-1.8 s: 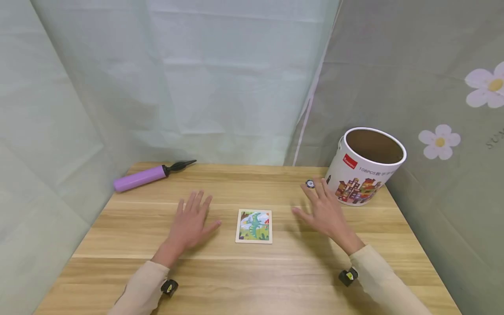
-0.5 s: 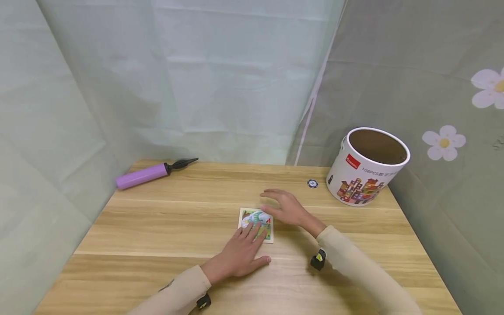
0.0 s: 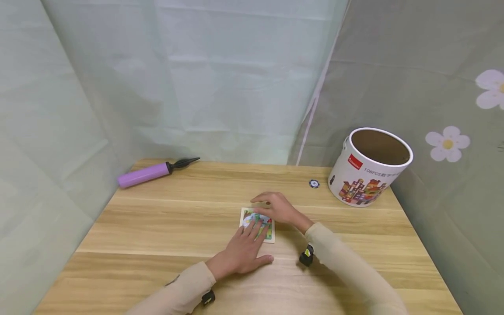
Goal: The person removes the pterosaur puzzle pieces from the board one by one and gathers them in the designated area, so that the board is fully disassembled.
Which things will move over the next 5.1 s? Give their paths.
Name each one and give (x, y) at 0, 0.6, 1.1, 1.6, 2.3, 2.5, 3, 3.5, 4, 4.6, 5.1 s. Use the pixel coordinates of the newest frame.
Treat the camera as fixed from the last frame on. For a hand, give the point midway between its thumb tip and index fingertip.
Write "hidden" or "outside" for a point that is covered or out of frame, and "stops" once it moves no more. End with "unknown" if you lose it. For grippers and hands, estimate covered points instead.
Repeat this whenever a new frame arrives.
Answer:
puzzle corner piece with brown branch: (248, 214) (248, 214) (248, 214) (248, 214) (255, 210) (268, 207) (287, 213) (291, 216) stops
right hand: (243, 206) (237, 212) (237, 213) (237, 213) (245, 203) (258, 201) (278, 206) (280, 212) (273, 205) (250, 209) (245, 213)

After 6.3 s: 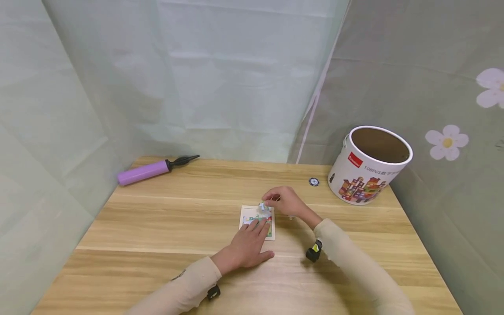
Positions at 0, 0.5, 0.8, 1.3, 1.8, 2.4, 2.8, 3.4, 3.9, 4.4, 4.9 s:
puzzle edge piece with pterosaur head: (264, 208) (292, 208) (302, 211) (303, 215) stops
white puzzle corner piece with red tip: (267, 214) (267, 214) (267, 214) (267, 214) (267, 214) (267, 214) (267, 214) (267, 214) (267, 213) (286, 210) (311, 212)
right hand: (255, 202) (282, 203) (292, 207) (294, 212) (292, 208) (266, 208) (256, 214) (254, 217) (259, 211) (276, 205) (301, 206)

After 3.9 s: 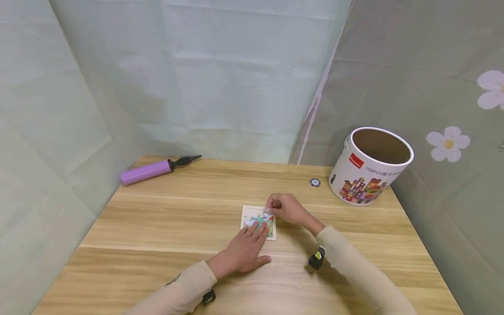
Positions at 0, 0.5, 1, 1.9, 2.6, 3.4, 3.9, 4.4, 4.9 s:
white puzzle corner piece with red tip: (269, 213) (287, 210) (312, 212) (321, 216) stops
right hand: (260, 211) (277, 205) (302, 207) (310, 211) (290, 205) (248, 213) (239, 217) stops

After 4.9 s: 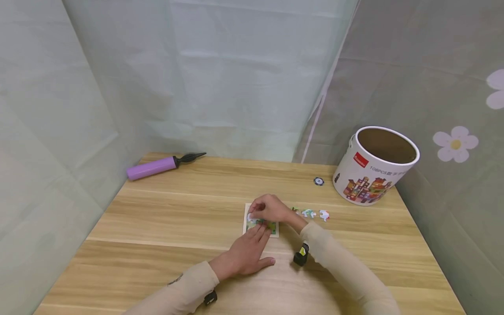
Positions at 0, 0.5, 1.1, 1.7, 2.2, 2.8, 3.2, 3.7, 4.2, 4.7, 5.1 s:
pale blue puzzle edge piece: (252, 217) (255, 213) (289, 215) (297, 222) stops
right hand: (241, 216) (245, 210) (278, 211) (286, 218) (284, 222) (278, 212) (268, 208) (254, 210) (252, 213) stops

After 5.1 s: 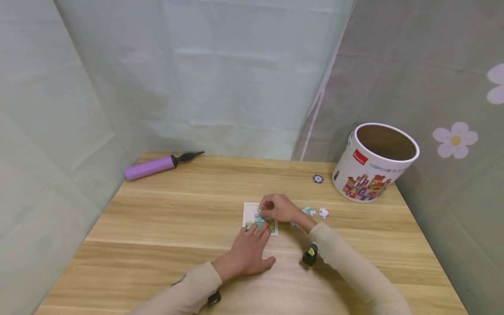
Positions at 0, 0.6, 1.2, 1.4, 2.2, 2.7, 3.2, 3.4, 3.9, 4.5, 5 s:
teal puzzle piece with pterosaur body: (261, 218) (272, 209) (298, 214) (305, 218) (310, 226) stops
right hand: (251, 213) (266, 202) (291, 207) (299, 211) (302, 220) (300, 215) (278, 208) (269, 210) (258, 216) stops

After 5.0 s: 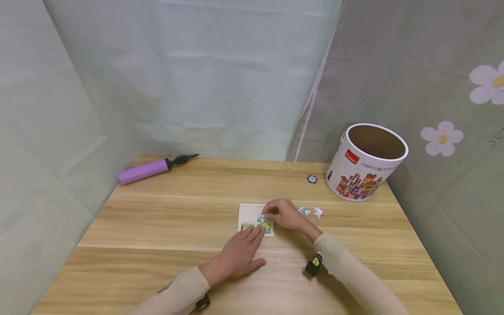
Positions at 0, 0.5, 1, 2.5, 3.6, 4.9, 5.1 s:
puzzle edge piece with red and green: (265, 219) (265, 219) (266, 215) (319, 227) hidden (321, 227) (321, 227)
right hand: (254, 216) (254, 216) (256, 212) (311, 223) (270, 212) (237, 225) (237, 225)

